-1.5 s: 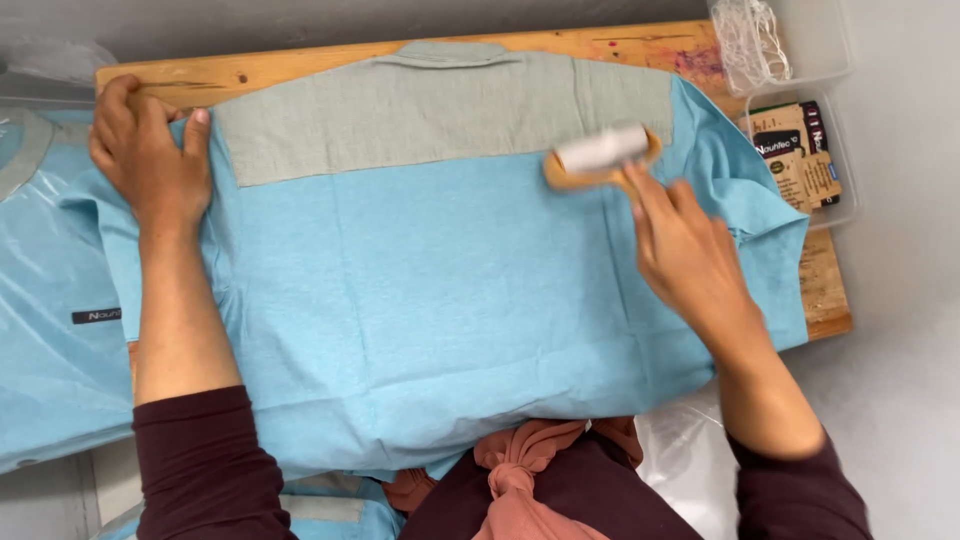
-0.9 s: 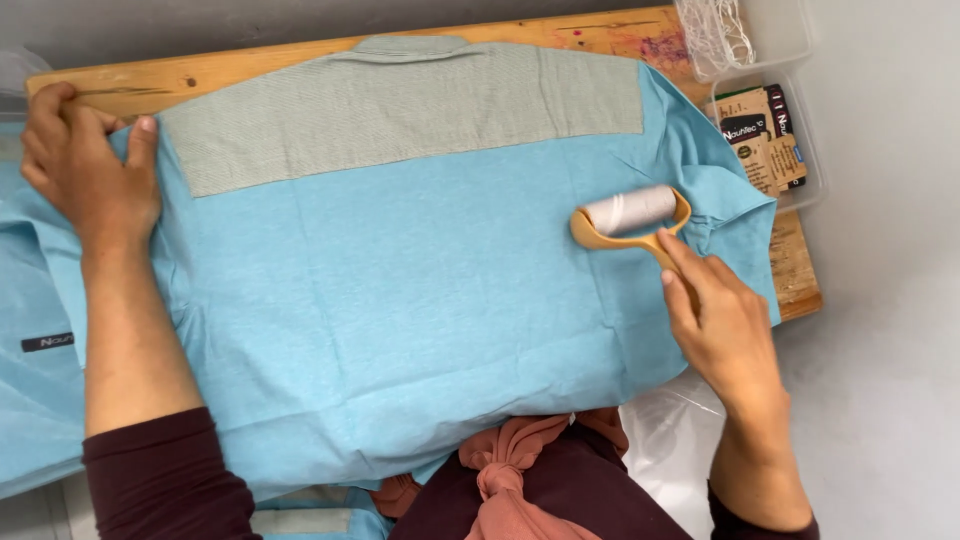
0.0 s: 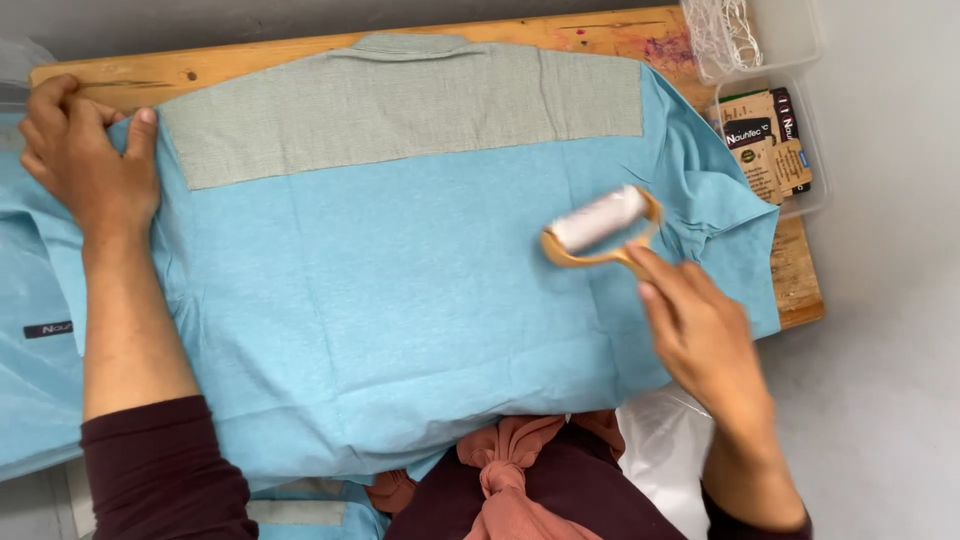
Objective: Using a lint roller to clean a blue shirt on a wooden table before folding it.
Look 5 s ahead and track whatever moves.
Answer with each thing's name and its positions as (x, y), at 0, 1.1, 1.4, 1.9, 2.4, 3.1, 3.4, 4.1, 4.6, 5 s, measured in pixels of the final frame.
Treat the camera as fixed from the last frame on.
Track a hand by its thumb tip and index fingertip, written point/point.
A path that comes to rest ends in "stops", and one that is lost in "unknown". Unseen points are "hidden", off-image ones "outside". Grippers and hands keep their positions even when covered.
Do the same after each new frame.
lint roller with yellow handle: (606, 233) (405, 41) (577, 188) (336, 241) (461, 237) (234, 374) (475, 336) (396, 373) (245, 261) (484, 228)
left hand: (148, 115)/(117, 131) (150, 114)/(121, 132) (135, 106)/(99, 106) (172, 373)/(155, 372) (185, 462)/(159, 464) (169, 496)/(114, 519) (172, 491)/(151, 492) (98, 403)/(92, 391) (165, 124)/(134, 118) (161, 123)/(123, 135)
right hand: (647, 281)/(632, 240) (448, 95)/(427, 52) (634, 231)/(609, 195) (401, 241)/(366, 232) (524, 244)/(489, 231) (312, 371)/(271, 372) (541, 348)/(498, 336) (468, 376)/(423, 369) (318, 266)/(281, 253) (548, 237)/(521, 219)

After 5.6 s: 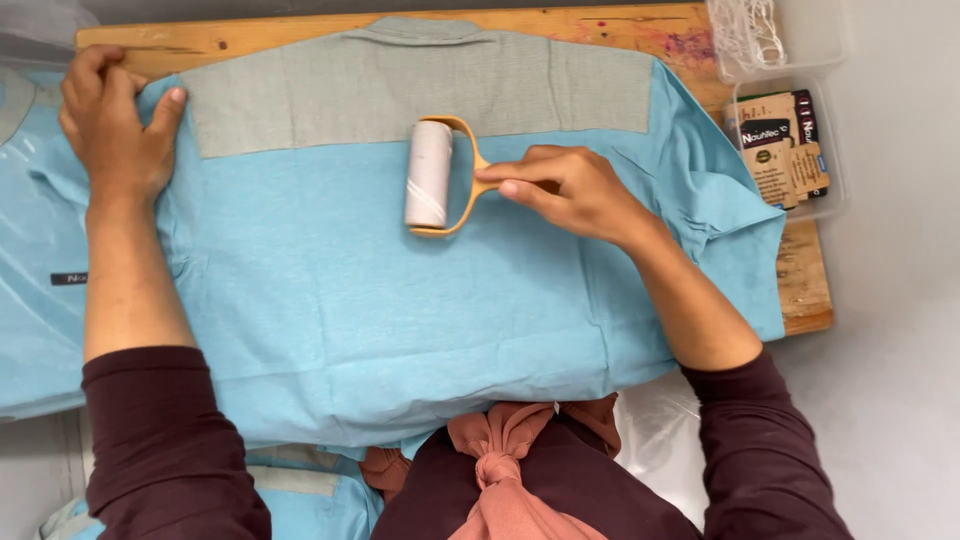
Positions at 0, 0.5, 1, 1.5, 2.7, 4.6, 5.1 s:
lint roller with yellow handle: (446, 177) (610, 220) (708, 270) (538, 228) (627, 198) (710, 360) (762, 379)
right hand: (512, 188)/(488, 175) (666, 244)/(643, 225) (749, 268)/(735, 273) (592, 239)/(570, 228) (654, 250)/(647, 209) (696, 373)/(716, 362) (715, 373)/(741, 381)

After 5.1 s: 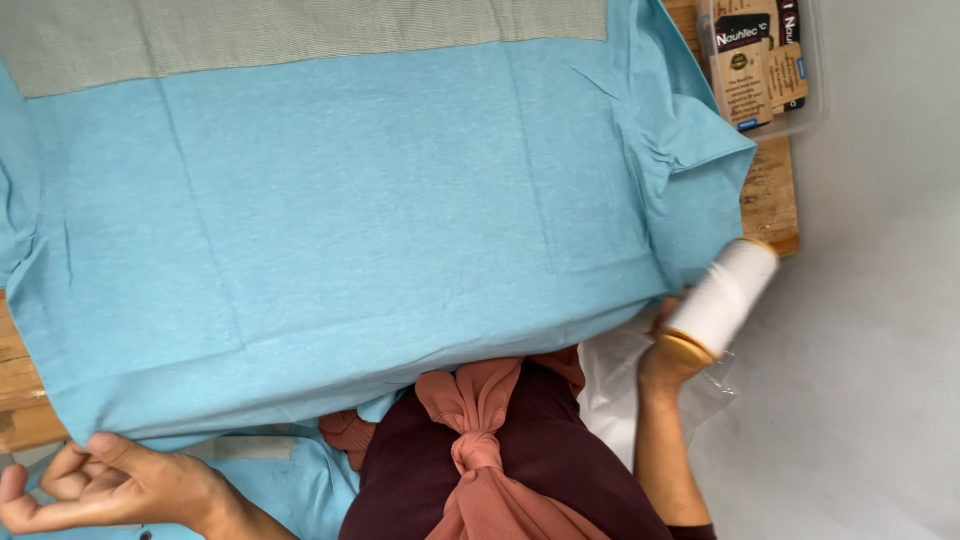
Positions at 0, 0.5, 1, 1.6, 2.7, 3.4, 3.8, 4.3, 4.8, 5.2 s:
lint roller with yellow handle: (717, 305) (471, 291) (703, 239) (689, 253) (348, 278) (333, 230) (38, 197) (255, 93) outside outside
blue shirt with grey yoke: (360, 218) (360, 229) (360, 225) (332, 224) (363, 218) (354, 212) stops
left hand: (94, 436)/(22, 468) (55, 431)/(21, 441) (63, 409)/(40, 420) (22, 421)/(13, 421) (39, 428)/(31, 428) outside outside outside outside outside
right hand: (671, 302)/(697, 308) (554, 304)/(548, 270) (745, 268)/(740, 236) (737, 275)/(731, 241) (422, 285)/(373, 270) (405, 238)/(352, 225) (156, 204)/(94, 178) (324, 115)/(281, 80) outside (506, 43)/outside

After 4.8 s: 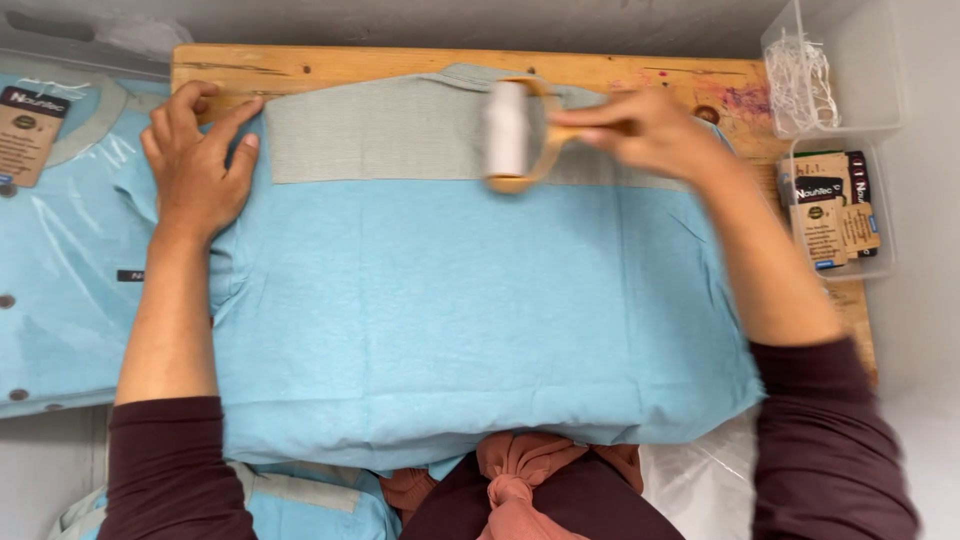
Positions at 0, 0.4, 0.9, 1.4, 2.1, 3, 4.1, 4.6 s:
lint roller with yellow handle: (523, 135) (594, 146) (740, 362) (662, 111) (753, 149) (451, 251) (581, 337) (781, 328)
blue shirt with grey yoke: (483, 288) (483, 288) (483, 288) (483, 288) (485, 296) (512, 278) (467, 278) (453, 281)
left hand: (250, 141)/(260, 107) (252, 139)/(262, 109) (252, 135)/(257, 107) (251, 138)/(257, 107) (256, 130)/(238, 116) (200, 295)/(187, 274) (211, 382)/(188, 403) (191, 384)/(163, 399)
right hand: (580, 145)/(551, 123) (644, 189)/(630, 142) (796, 433)/(772, 377) (684, 167)/(686, 123) (734, 220)/(763, 209) (500, 282)/(512, 240) (659, 350)/(635, 315) (842, 350)/(817, 317)

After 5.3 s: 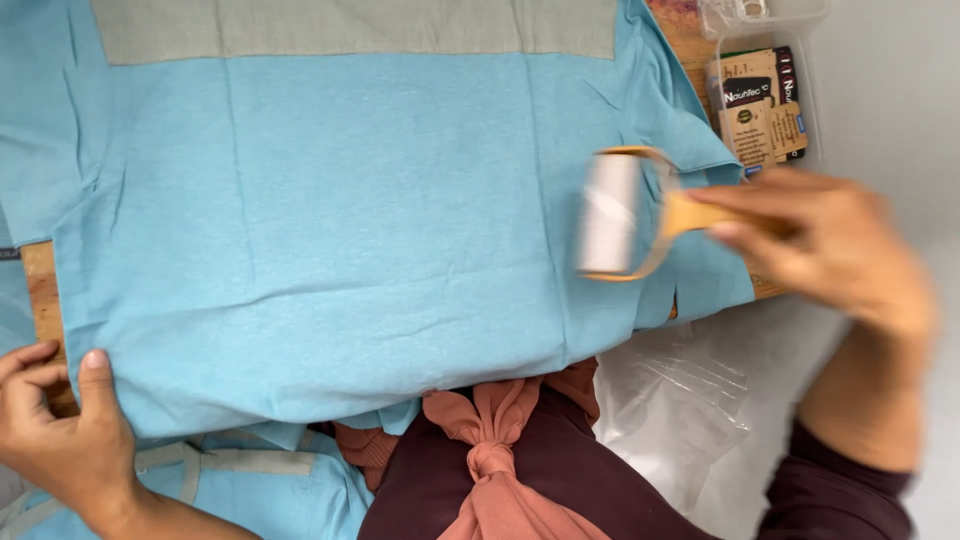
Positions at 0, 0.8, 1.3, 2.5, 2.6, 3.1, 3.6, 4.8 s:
lint roller with yellow handle: (636, 214) (408, 260) (190, 268) (779, 96) (784, 94) (780, 125) stops
blue shirt with grey yoke: (382, 210) (371, 216) (369, 212) (369, 208) (369, 208) (381, 212) (417, 249) (401, 181)
left hand: (95, 346)/(78, 375) (17, 370)/outside (41, 362)/outside unknown
right hand: (709, 235)/(687, 196) (491, 262)/(444, 246) (263, 270)/(220, 258) (777, 162)/(817, 123) (786, 151)/(822, 116) (646, 273)/(665, 265) (804, 263)/(804, 261) outside

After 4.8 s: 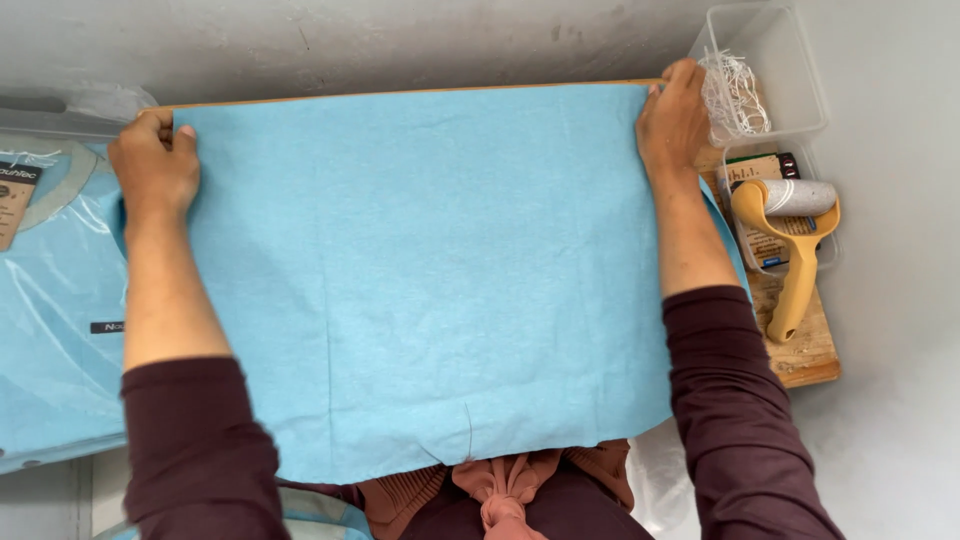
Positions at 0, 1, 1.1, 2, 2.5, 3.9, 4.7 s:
lint roller with yellow handle: (792, 233) (783, 194) (720, 169) (414, 182) (304, 164) (514, 146) (619, 105)
blue shirt with grey yoke: (442, 278) (421, 301) stops
left hand: (180, 130)/(188, 132) (134, 178)/(129, 145) (137, 179)/(132, 147) (179, 184)/(145, 150) (144, 172)/(135, 145) (174, 180)/(186, 155) (180, 181)/(190, 157)
right hand: (654, 86)/(667, 80) (782, 253)/(820, 218) (727, 237)/(754, 194) (474, 199)/(440, 183) (345, 165)/(318, 153) (548, 196)/(535, 152) (625, 146)/(627, 107)

